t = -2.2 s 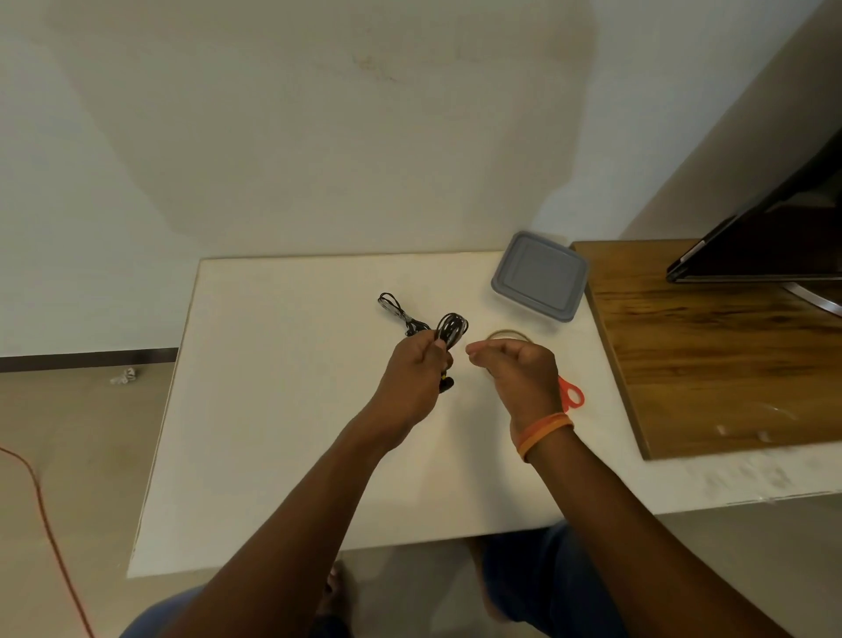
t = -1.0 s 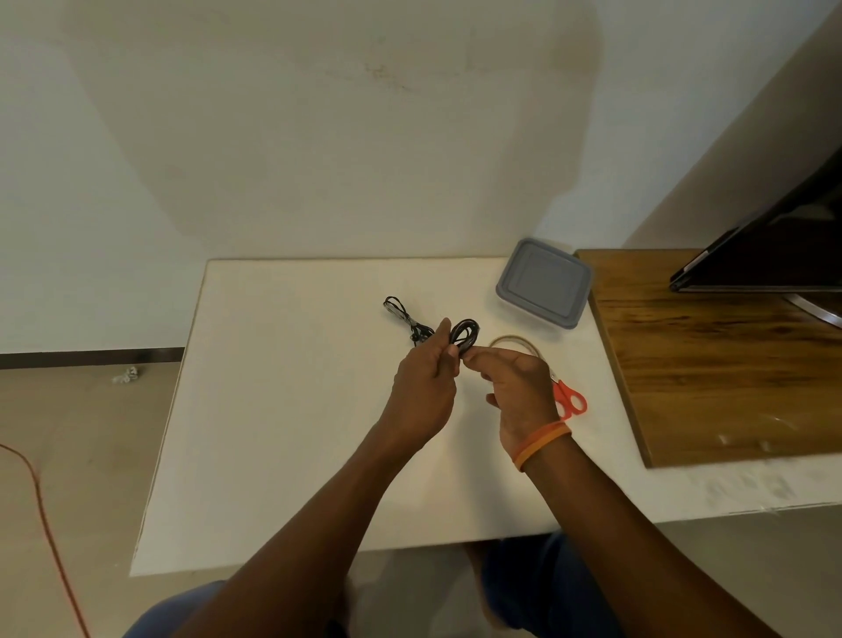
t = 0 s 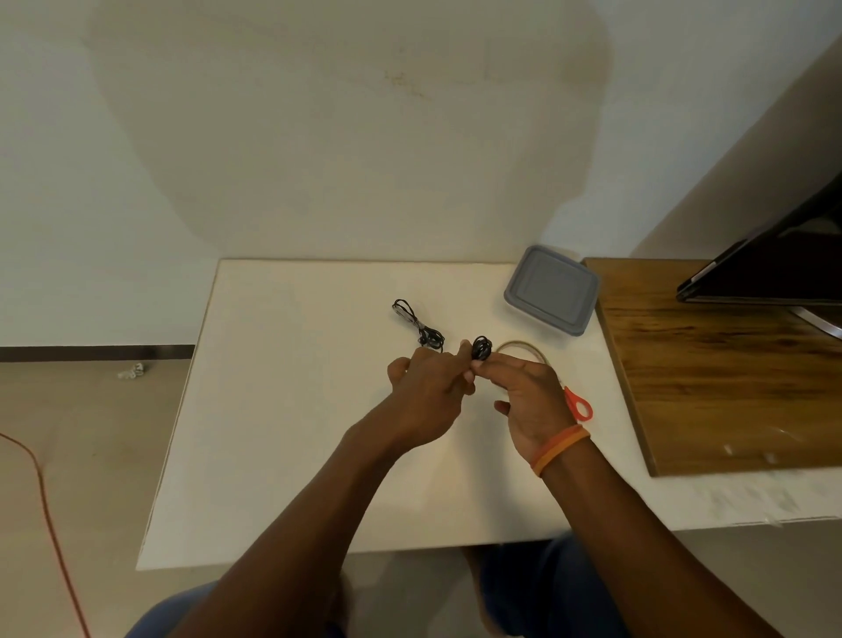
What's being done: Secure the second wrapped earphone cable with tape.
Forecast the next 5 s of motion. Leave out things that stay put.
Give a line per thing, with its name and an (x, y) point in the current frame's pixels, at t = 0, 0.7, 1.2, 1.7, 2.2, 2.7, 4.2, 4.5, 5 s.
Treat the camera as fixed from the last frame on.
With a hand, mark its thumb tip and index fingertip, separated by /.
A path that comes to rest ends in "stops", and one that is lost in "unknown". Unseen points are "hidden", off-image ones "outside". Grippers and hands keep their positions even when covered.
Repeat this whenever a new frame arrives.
bundled black earphones: (474, 358) (461, 359) (468, 359) (460, 369) (460, 372) (453, 364) (472, 364) (472, 360) (459, 349)
left hand: (457, 368)/(474, 369) (463, 355)/(478, 364) (447, 362)/(458, 378) (458, 364)/(457, 380) (466, 362)/(459, 370) (446, 356)/(449, 371) (465, 360)/(459, 363) (462, 353)/(456, 357) (444, 345)/(446, 351)
right hand: (477, 355)/(474, 352) (470, 348)/(473, 354) (469, 353)/(473, 358) (470, 357)/(471, 368) (467, 357)/(472, 369) (467, 365)/(466, 375) (513, 372)/(500, 362) (472, 375)/(457, 356) (467, 358)/(455, 359)

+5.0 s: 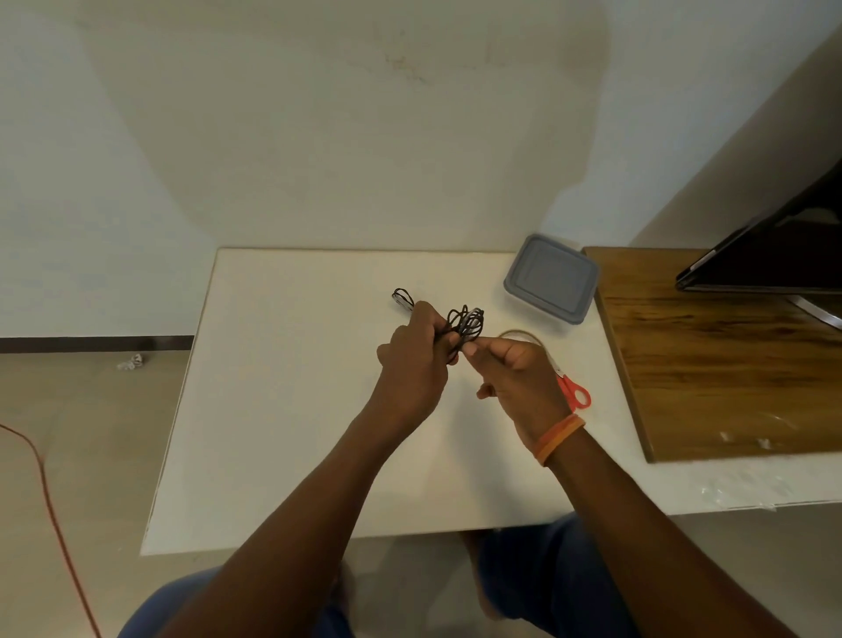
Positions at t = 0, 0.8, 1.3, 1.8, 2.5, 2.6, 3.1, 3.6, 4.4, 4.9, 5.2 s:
bundled black earphones: (459, 337) (473, 341) (463, 340) (469, 346) (471, 375) (468, 376) (487, 394) (479, 365) (479, 362) (477, 366) (468, 379)
left hand: (443, 332)/(446, 338) (454, 331)/(460, 351) (455, 338)/(451, 352) (432, 347)/(458, 359) (423, 373)/(458, 386) (430, 379)/(452, 400) (478, 393)/(476, 419) (465, 359)/(473, 383) (468, 353)/(484, 363) (473, 362)/(474, 389) (467, 355)/(472, 388)
right hand: (467, 345)/(455, 346) (467, 340)/(462, 352) (470, 340)/(463, 345) (463, 348)/(459, 359) (458, 365)/(472, 376) (457, 376)/(464, 384) (487, 360)/(476, 373) (490, 366)/(477, 356) (490, 358)/(483, 344) (487, 373)/(484, 360) (481, 375)/(484, 360)

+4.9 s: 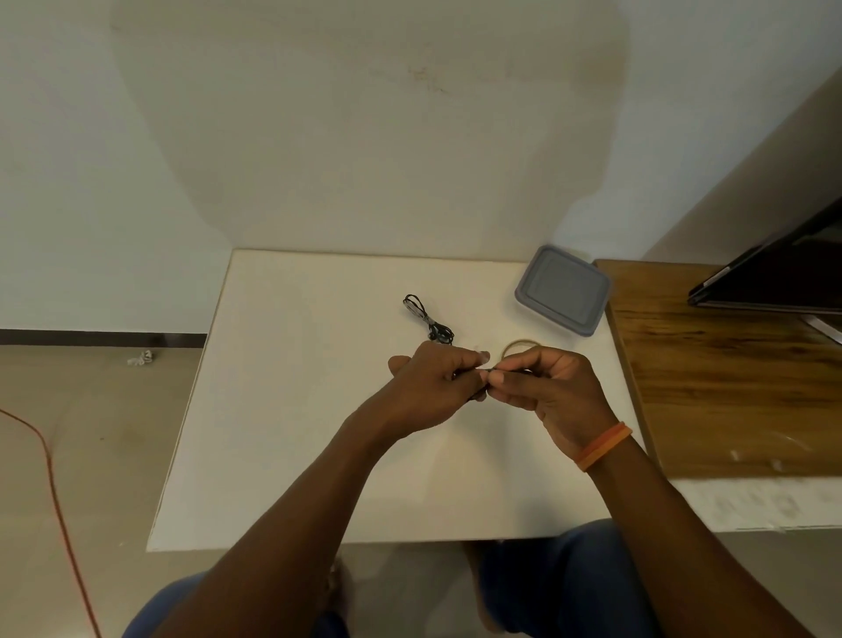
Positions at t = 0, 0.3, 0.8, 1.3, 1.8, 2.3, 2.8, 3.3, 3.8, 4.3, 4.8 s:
bundled black earphones: (488, 375) (479, 387) (473, 367) (474, 341) (481, 337) (483, 336) (474, 346) (478, 352) (478, 338) (471, 333) (470, 334)
left hand: (484, 371)/(484, 398) (478, 363)/(482, 396) (463, 336)/(455, 346) (479, 342)/(466, 347) (486, 339)/(485, 319) (476, 339)/(468, 346) (469, 356)/(473, 370) (469, 349)/(466, 354) (474, 334)/(486, 352) (467, 323)/(484, 338) (452, 330)/(462, 342)
right hand: (498, 382)/(495, 369) (491, 383)/(494, 369) (482, 367)/(487, 356) (485, 347)/(488, 340) (490, 339)/(488, 327) (485, 338)/(483, 321) (474, 346)/(477, 338) (485, 340)/(477, 339) (495, 339)/(482, 330) (490, 334)/(485, 326) (467, 340)/(468, 346)

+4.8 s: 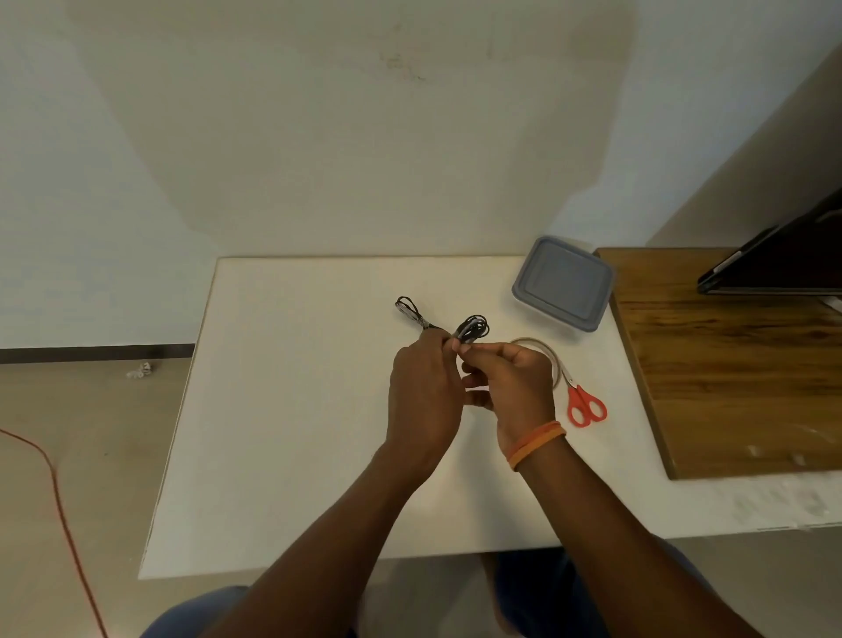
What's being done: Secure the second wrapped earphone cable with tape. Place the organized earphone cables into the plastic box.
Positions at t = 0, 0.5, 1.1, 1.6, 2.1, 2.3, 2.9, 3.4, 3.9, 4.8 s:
bundled black earphones: (463, 338) (464, 343) (420, 362) (431, 348) (438, 352) (427, 346) (393, 347) (370, 341) (361, 331) (359, 334)
bundled black earphones: (418, 317) (418, 317) (418, 317) (418, 317) (418, 317) (418, 317) (418, 317) (424, 325) (398, 316) (398, 316)
gray square plastic lid: (564, 283) (564, 283) (564, 283) (564, 283) (564, 283) (564, 283) (564, 283) (564, 283) (564, 283) (536, 272)
clear plastic box: (562, 292) (562, 292) (562, 292) (562, 292) (562, 292) (562, 292) (562, 292) (562, 292) (562, 292) (534, 282)
left hand: (444, 336)/(455, 347) (435, 386)/(449, 358) (413, 376)/(416, 381) (428, 343)/(429, 343) (439, 336)/(439, 349) (431, 335)/(429, 344) (392, 334)/(386, 348) (371, 325)/(365, 347) (367, 324)/(352, 351) (467, 312)/(453, 295)
right hand: (461, 345)/(462, 351) (458, 356)/(452, 362) (429, 334)/(406, 364) (438, 340)/(436, 341) (439, 336)/(434, 345) (439, 337)/(434, 337) (441, 361)/(444, 348) (425, 347)/(445, 309) (428, 337)/(433, 312) (569, 312)/(574, 312)

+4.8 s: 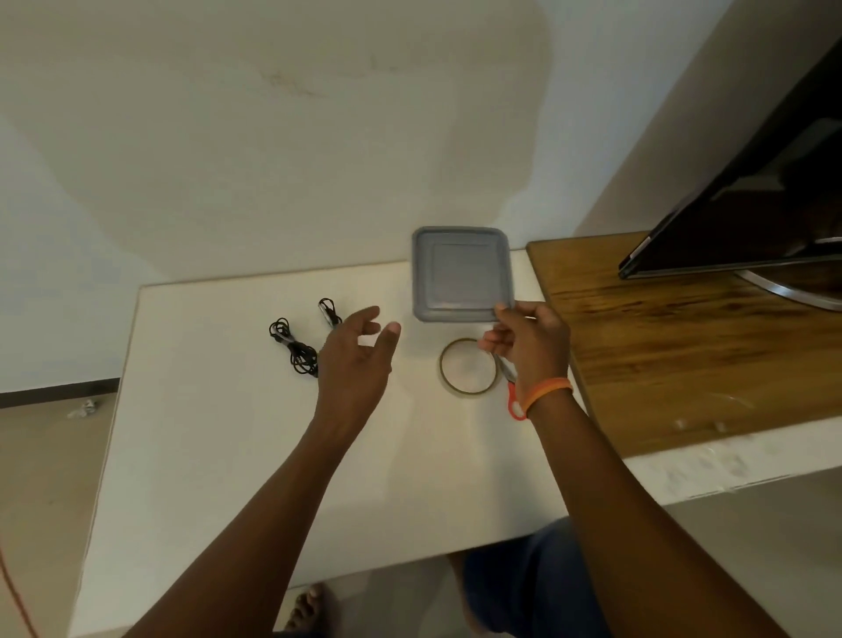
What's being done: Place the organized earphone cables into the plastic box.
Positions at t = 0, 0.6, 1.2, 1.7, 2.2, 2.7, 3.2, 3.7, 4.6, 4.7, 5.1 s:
gray square plastic lid: (462, 274) (386, 467) (384, 467) (388, 465) (387, 464) (390, 460) (349, 410) (242, 451) (275, 479) stops
clear plastic box: (462, 283) (386, 477) (384, 479) (387, 477) (387, 479) (394, 480) (387, 471) (384, 467) (375, 450) stops
left hand: (392, 321)/(380, 305) (369, 498)/(331, 475) (385, 482)/(322, 467) (388, 479)/(325, 462) (384, 477)/(328, 471) (430, 529)/(362, 418) (362, 455)/(361, 424) (217, 464)/(221, 451) (282, 451)/(270, 439) (296, 438)/(283, 437) (324, 427)/(311, 420)
right hand: (496, 311)/(501, 309) (438, 476)/(451, 467) (431, 471)/(451, 473) (434, 478)/(447, 475) (432, 463)/(437, 467) (449, 452)/(450, 460) (446, 463)/(454, 456) (448, 448)/(452, 448) (433, 450)/(448, 452) (435, 420)/(459, 407) (354, 348)/(358, 342)

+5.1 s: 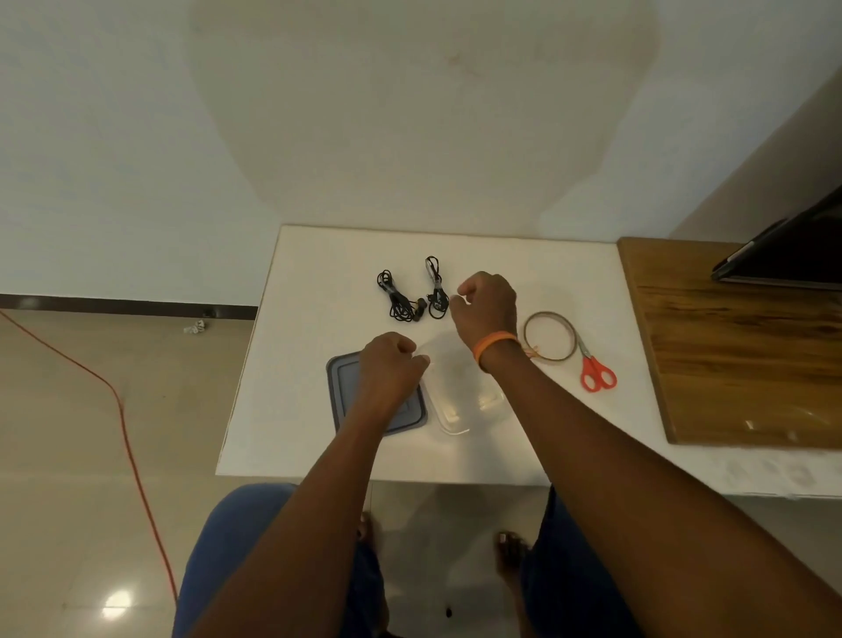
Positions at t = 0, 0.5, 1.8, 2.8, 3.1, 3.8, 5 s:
bundled black earphones: (399, 299) (399, 299) (399, 299) (454, 305) (482, 374) (472, 371) (479, 362)
bundled black earphones: (435, 287) (437, 283) (448, 388) stops
right hand: (458, 298)/(460, 294) (437, 282)/(445, 277) (456, 320)/(466, 341) (445, 311)/(460, 293) (473, 382)/(490, 368) (466, 377)/(484, 360) (485, 370)/(487, 365)

